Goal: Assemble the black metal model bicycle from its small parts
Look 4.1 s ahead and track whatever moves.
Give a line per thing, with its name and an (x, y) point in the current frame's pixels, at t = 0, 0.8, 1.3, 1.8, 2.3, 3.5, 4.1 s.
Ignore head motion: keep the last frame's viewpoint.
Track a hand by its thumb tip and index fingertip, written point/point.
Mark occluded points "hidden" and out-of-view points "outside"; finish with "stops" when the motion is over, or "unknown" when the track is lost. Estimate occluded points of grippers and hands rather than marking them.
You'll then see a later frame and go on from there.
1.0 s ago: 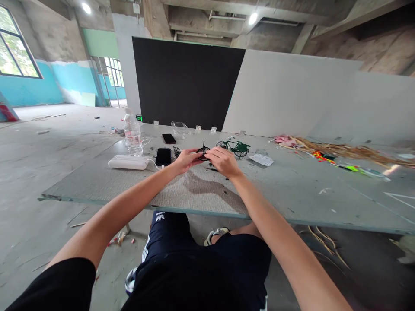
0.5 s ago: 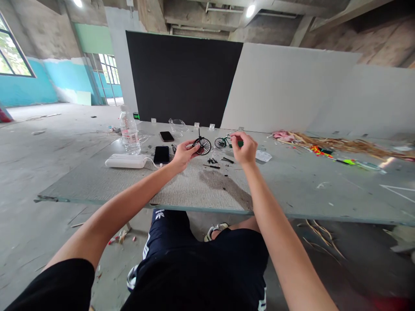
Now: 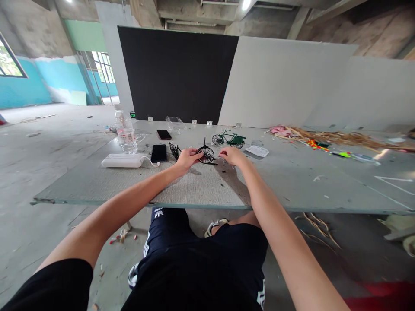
black model bicycle wheel with fork: (206, 155) (198, 148) (198, 147) (195, 144) (193, 143) (193, 143) (196, 145)
left hand: (205, 154)/(202, 153) (197, 149)/(193, 149) (197, 147)/(192, 148) (193, 145)/(190, 145) (192, 143)/(188, 144) (191, 143)/(188, 144) (195, 144)/(191, 145)
right hand: (220, 155)/(219, 157) (230, 159)/(233, 160) (226, 165)/(227, 165) (224, 157)/(223, 159) (232, 157)/(228, 156) (223, 155)/(222, 154) unknown

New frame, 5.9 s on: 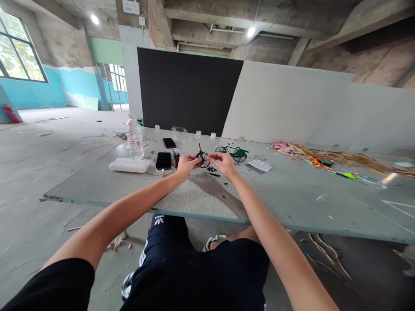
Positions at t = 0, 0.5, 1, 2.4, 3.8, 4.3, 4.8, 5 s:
black model bicycle wheel with fork: (202, 159) (202, 159) (202, 159) (202, 159) (202, 158) (198, 152) stops
left hand: (203, 158)/(198, 159) (203, 158)/(199, 159) (202, 158)/(199, 159) (201, 159)/(198, 160) (200, 158)/(197, 159) (196, 152)/(193, 153) stops
right hand: (206, 158)/(207, 158) (206, 158)/(206, 158) (206, 158)/(207, 159) (221, 171)/(221, 171) (226, 169)/(226, 170) (225, 162)/(222, 163) (211, 159)/(204, 158) (209, 162)/(201, 159)

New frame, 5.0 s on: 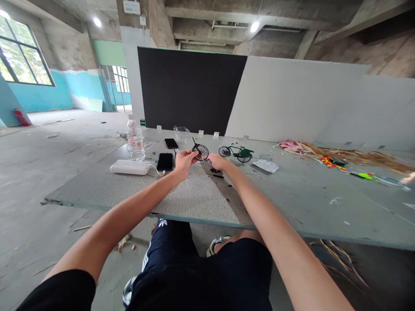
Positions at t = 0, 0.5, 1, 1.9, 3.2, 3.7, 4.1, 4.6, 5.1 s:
right hand: (213, 162)/(203, 159) (211, 162)/(205, 162) (212, 162)/(202, 160) (224, 156)/(217, 155) (209, 148)/(207, 147) (202, 153)/(200, 153) stops

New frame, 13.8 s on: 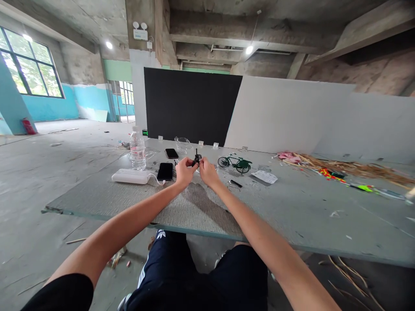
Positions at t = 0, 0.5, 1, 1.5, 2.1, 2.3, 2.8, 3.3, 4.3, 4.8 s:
black model bicycle wheel with fork: (196, 161) (196, 162) (196, 160) (196, 161) (211, 174) (210, 173) (210, 173) (208, 175) (206, 169) (204, 168)
left hand: (198, 164)/(194, 165) (197, 165)/(193, 166) (197, 163)/(193, 165) (198, 163)/(193, 164) (206, 170)/(207, 173) (206, 172)/(205, 170) (205, 168)/(205, 168) (207, 173)/(205, 172) (200, 165)/(198, 167) (201, 165)/(197, 166)
right hand: (201, 161)/(198, 164) (200, 162)/(199, 165) (200, 160)/(198, 162) (201, 160)/(201, 164) (210, 168)/(210, 171) (211, 166)/(211, 168) (212, 166)/(210, 167) (206, 168)/(204, 170) (202, 175)/(204, 167) (202, 178)/(205, 165)

